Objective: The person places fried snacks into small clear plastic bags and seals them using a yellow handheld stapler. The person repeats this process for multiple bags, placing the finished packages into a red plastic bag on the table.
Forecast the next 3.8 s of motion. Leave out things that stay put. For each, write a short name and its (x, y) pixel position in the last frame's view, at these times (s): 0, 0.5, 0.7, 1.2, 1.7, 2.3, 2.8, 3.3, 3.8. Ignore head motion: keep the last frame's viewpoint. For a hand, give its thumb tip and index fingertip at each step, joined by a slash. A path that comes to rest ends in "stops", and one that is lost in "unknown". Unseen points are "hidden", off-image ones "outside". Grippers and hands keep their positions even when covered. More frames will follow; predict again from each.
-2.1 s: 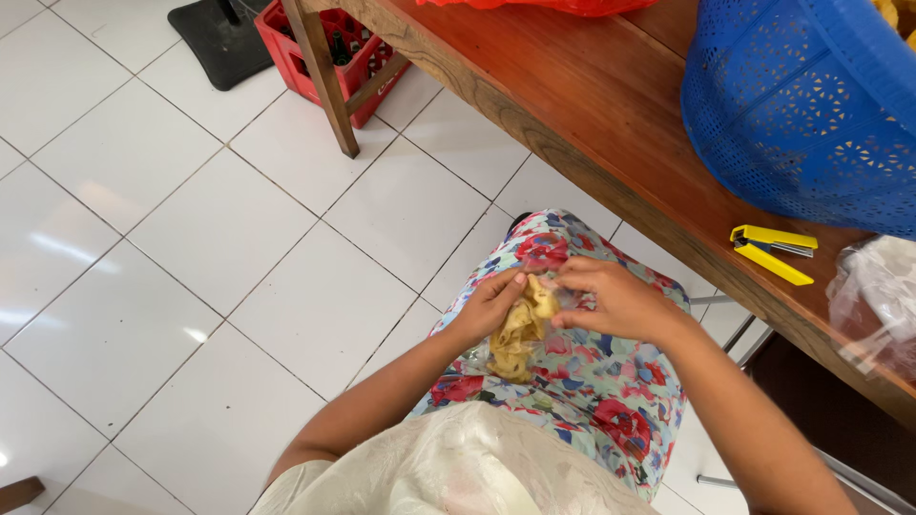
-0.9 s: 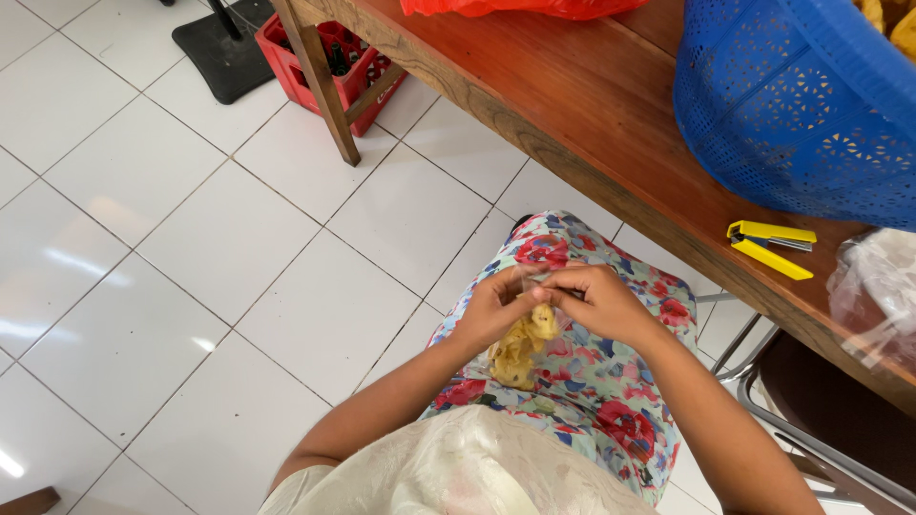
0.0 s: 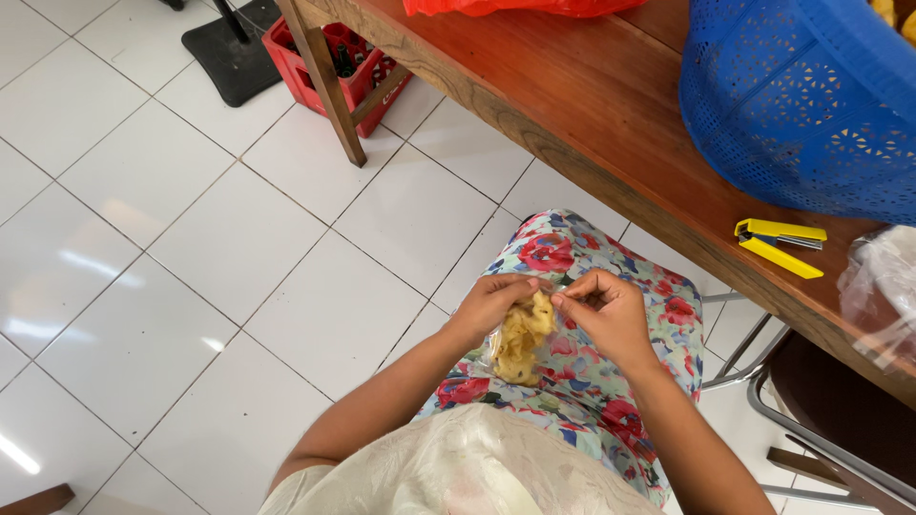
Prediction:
small clear bag of fried snacks: (521, 333) (455, 286) (458, 296) (519, 274) (538, 328) (544, 331) (547, 343) (527, 320) (515, 329)
left hand: (533, 284)/(546, 288) (442, 195)/(436, 218) (450, 200)/(432, 228) (490, 200)/(510, 212) (550, 291)/(554, 275) (554, 338)/(567, 308) (558, 321)/(569, 309) (536, 319)/(548, 290) (518, 302)/(532, 285)
right hand: (558, 299)/(569, 299) (560, 304)/(552, 293) (521, 343)/(514, 317) (555, 284)/(543, 252) (561, 284)/(562, 271) (577, 314)/(564, 298) (567, 306)/(564, 297) (576, 318)/(564, 296) (546, 311)/(534, 286)

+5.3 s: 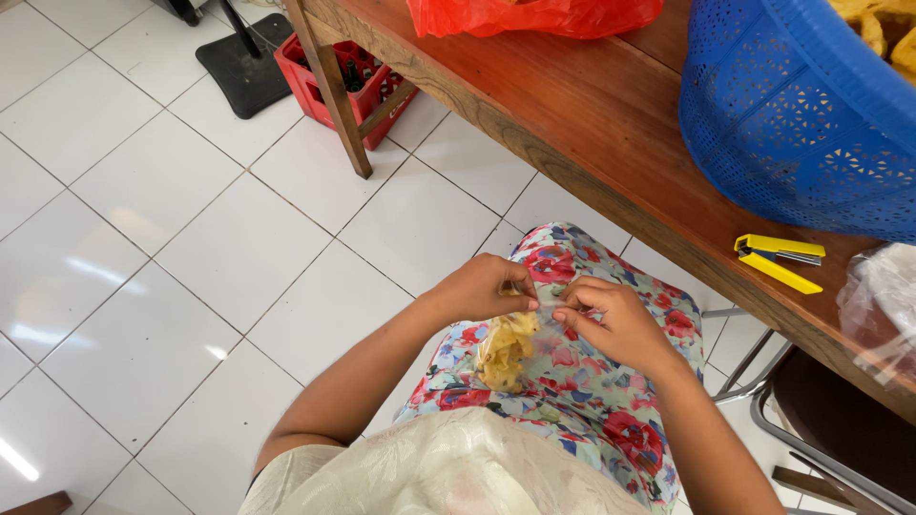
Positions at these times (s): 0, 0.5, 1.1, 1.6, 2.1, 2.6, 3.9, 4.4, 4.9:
small clear bag of fried snacks: (507, 348) (525, 348) (543, 347) (551, 349) (557, 351) (562, 357) (581, 368) (589, 373) (580, 360)
left hand: (535, 308)/(532, 300) (539, 301)/(534, 256) (548, 297)/(560, 294) (553, 292)/(562, 290) (572, 293)/(578, 289) (583, 295)/(586, 292) (578, 299)/(583, 295) (584, 306)/(594, 303) (596, 298)/(602, 285)
right hand: (557, 318)/(571, 320) (553, 302)/(539, 294) (589, 314)/(588, 312) (593, 315)/(596, 321) (586, 313)/(573, 310) (590, 310)/(583, 312) (624, 331)/(619, 314) (634, 337)/(626, 328) (635, 332)/(637, 315)

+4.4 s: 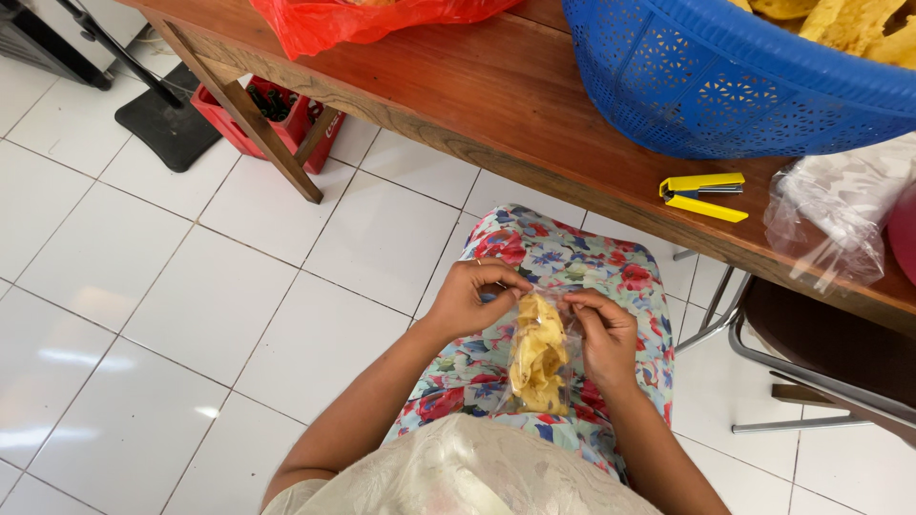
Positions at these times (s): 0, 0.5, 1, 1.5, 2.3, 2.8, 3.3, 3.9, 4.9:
small clear bag of fried snacks: (540, 352) (526, 343) (521, 328) (523, 345) (519, 339) (515, 346) (513, 351) (519, 326) (518, 309)
left hand: (517, 291)/(526, 286) (526, 281)/(529, 266) (519, 286)/(521, 281) (535, 303)/(541, 297) (517, 295)/(527, 289) (524, 305)/(518, 295) (522, 314)/(515, 309) (520, 312)/(531, 294) (454, 312)/(451, 261)
right hand: (578, 306)/(569, 300) (574, 303)/(573, 286) (590, 295)/(576, 269) (551, 302)/(547, 299) (548, 307)/(544, 295) (544, 318)/(540, 303) (538, 324)/(532, 315) (551, 282)/(545, 284) (585, 281)/(590, 294)

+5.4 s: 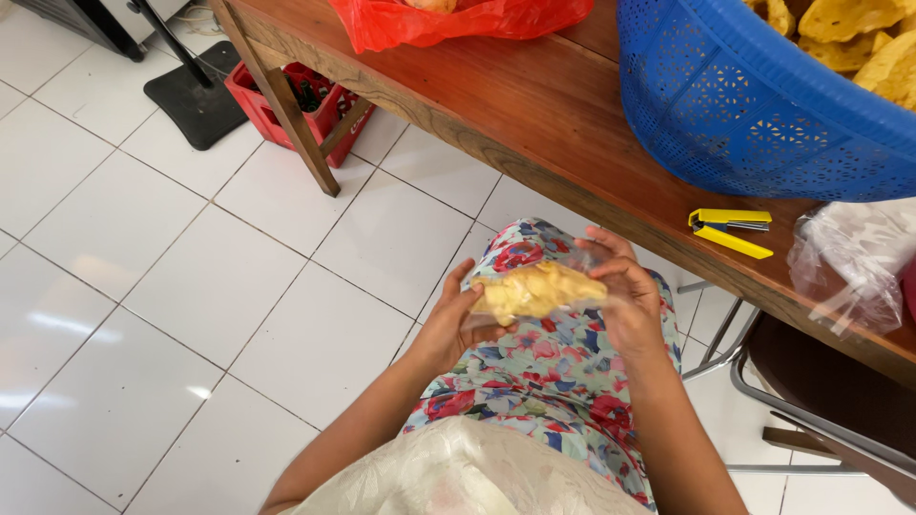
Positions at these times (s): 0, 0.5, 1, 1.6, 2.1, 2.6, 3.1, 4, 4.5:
small clear bag of fried snacks: (538, 292) (528, 300) (524, 332) (525, 353) (537, 350) (539, 337) (538, 340) (499, 333) (508, 328)
left hand: (475, 286)/(473, 265) (496, 338)/(507, 288) (506, 368)/(521, 316) (523, 355)/(538, 325) (533, 327)/(554, 310) (537, 334)/(542, 309) (540, 360)/(534, 315) (516, 284)/(510, 280) (513, 268)/(513, 272)
right hand: (588, 293)/(596, 283) (586, 258)/(588, 241) (570, 308)/(556, 287) (573, 332)/(558, 310) (591, 332)/(577, 328) (582, 299)/(566, 310) (582, 317)/(561, 332) (526, 294)/(521, 286) (552, 286)/(528, 279)

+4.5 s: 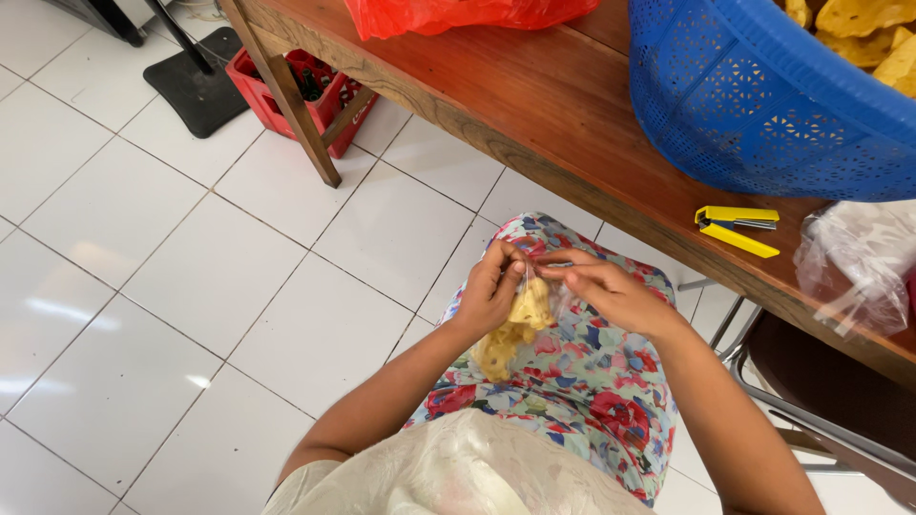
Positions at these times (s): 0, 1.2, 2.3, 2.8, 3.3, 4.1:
small clear bag of fried snacks: (515, 323) (504, 335) (532, 327) (530, 340) (546, 331) (543, 338)
left hand: (521, 262)/(521, 266) (525, 300)/(523, 300) (520, 270)/(527, 262) (513, 280)/(520, 278) (534, 286)/(543, 266) (525, 288)/(529, 284)
right hand: (561, 281)/(536, 274) (557, 303)/(563, 303) (570, 277)/(568, 269) (572, 292)/(564, 283) (578, 295)/(578, 288) (572, 302)/(578, 295)

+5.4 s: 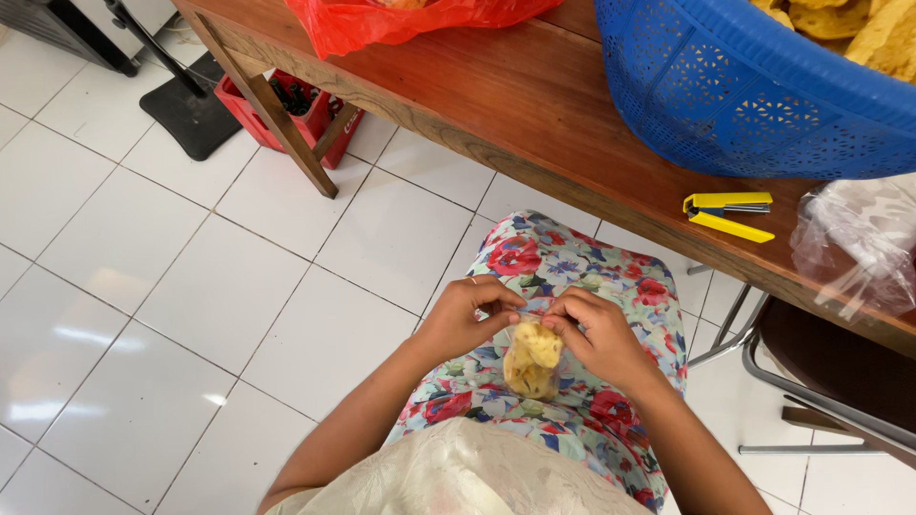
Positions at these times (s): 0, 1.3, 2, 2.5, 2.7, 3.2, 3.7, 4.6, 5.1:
small clear bag of fried snacks: (531, 355) (483, 317) (511, 348) (522, 354) (525, 355) (532, 356) (533, 355) (536, 358) (542, 361)
yellow handheld stapler: (727, 213) (707, 223) (570, 275) (563, 286) (564, 287) (570, 284) (567, 288) (597, 303) (592, 308)
left hand: (518, 318)/(522, 305) (456, 243)/(474, 249) (522, 301)/(522, 297) (531, 311)/(521, 308) (533, 315)/(523, 312) (539, 320)/(529, 313) (539, 323)/(528, 315) (536, 332)/(530, 326) (541, 336)/(533, 332)
right hand: (547, 321)/(550, 318) (668, 240)/(714, 217) (574, 258)/(577, 253) (555, 262)/(568, 266) (559, 262)/(569, 270) (573, 249)/(568, 273) (568, 249)/(561, 264) (612, 261)/(598, 273) (592, 271)/(592, 280)

